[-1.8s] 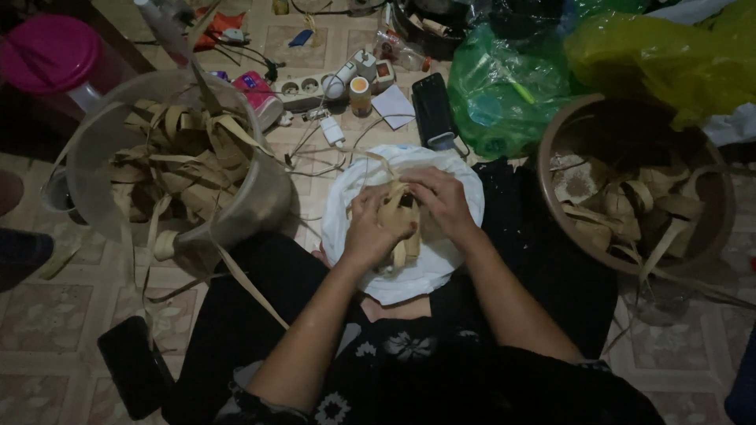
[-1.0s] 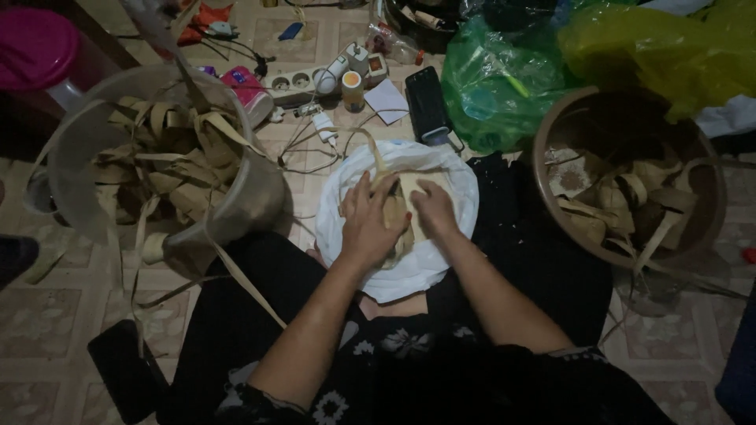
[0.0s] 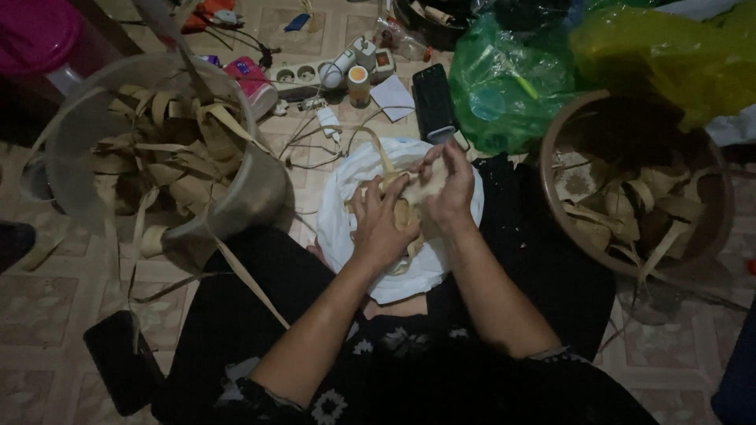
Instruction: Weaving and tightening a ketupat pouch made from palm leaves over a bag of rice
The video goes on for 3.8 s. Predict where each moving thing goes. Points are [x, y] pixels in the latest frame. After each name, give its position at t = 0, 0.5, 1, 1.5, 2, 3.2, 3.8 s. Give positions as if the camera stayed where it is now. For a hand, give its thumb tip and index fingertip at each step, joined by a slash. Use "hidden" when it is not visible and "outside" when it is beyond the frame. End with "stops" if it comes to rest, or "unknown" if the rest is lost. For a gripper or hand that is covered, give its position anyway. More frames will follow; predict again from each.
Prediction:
right hand: [447, 142]/[431, 159] [420, 173]/[416, 183] [450, 139]/[436, 154] [428, 171]/[424, 175] [440, 157]/[428, 165] [434, 162]/[420, 166] [449, 142]/[433, 157]

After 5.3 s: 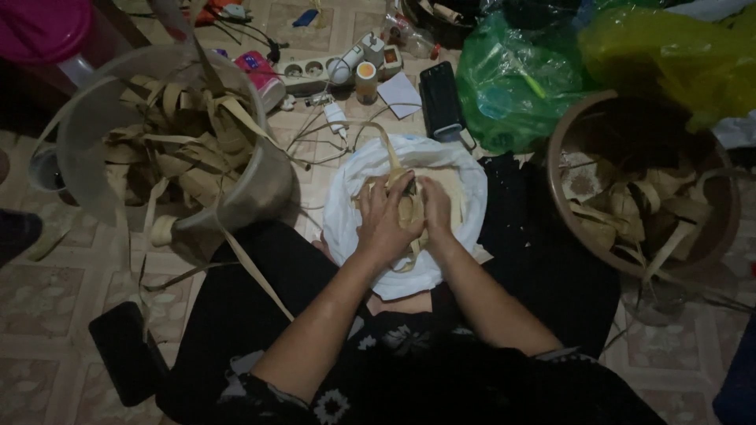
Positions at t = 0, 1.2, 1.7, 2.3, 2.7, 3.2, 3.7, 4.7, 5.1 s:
right hand: [417, 174]/[421, 174] [428, 170]/[422, 170] [455, 150]/[440, 155] [456, 140]/[435, 150] [421, 172]/[399, 182] [464, 129]/[446, 146] [451, 151]/[433, 160] [456, 127]/[441, 151] [448, 159]/[438, 161]

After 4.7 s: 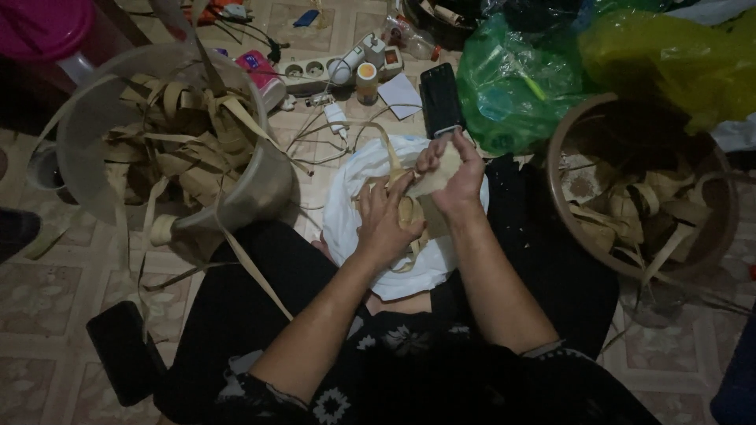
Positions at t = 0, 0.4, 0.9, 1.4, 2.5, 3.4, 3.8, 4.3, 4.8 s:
right hand: [456, 129]/[440, 153] [447, 160]/[437, 162] [443, 166]/[426, 168] [456, 131]/[443, 157] [465, 133]/[453, 158] [423, 174]/[405, 181] [457, 137]/[443, 156] [437, 167]/[428, 172] [445, 162]/[434, 165]

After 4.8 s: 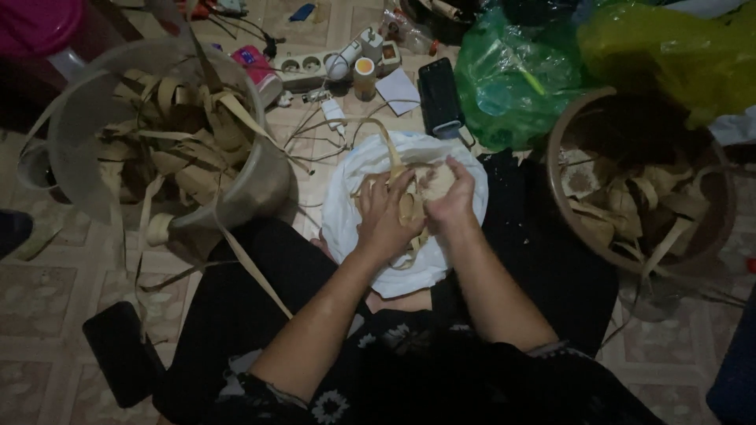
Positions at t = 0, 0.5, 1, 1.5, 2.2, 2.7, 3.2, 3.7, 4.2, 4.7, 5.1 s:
left hand: [424, 213]/[414, 169] [429, 213]/[414, 168] [425, 215]/[413, 169] [426, 211]/[414, 166] [427, 212]/[413, 166] [431, 215]/[393, 159] [423, 223]/[386, 163] [427, 227]/[386, 161] [424, 206]/[396, 165] [427, 217]/[396, 172] [442, 218]/[394, 163]
right hand: [444, 156]/[433, 160] [453, 131]/[436, 148] [410, 176]/[396, 177] [463, 132]/[449, 152] [414, 180]/[419, 144] [406, 178]/[398, 167] [404, 178]/[402, 167] [410, 206]/[414, 182] [416, 196]/[406, 189] [416, 203]/[407, 170] [423, 178]/[420, 166]

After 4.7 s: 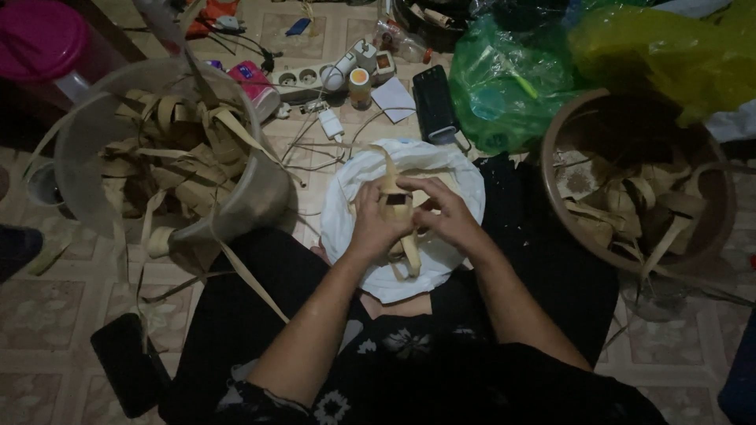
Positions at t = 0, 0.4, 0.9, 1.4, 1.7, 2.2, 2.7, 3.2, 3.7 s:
woven palm-leaf ketupat pouch: [397, 215] [404, 216] [399, 215] [376, 206] [370, 201] [363, 200] [370, 210] [393, 218] [395, 221]
left hand: [422, 225]/[391, 181] [436, 225]/[388, 172] [415, 229]/[393, 192] [382, 219]/[362, 176] [375, 210]/[352, 169] [367, 212]/[340, 171] [376, 217]/[351, 177] [409, 226]/[383, 187] [413, 229]/[401, 180]
right hand: [411, 211]/[401, 179] [416, 186]/[413, 174] [438, 196]/[428, 197] [413, 237]/[402, 211] [386, 266]/[381, 266] [376, 270]/[369, 264] [375, 236]/[372, 212] [407, 203]/[404, 190] [396, 190]/[391, 182]

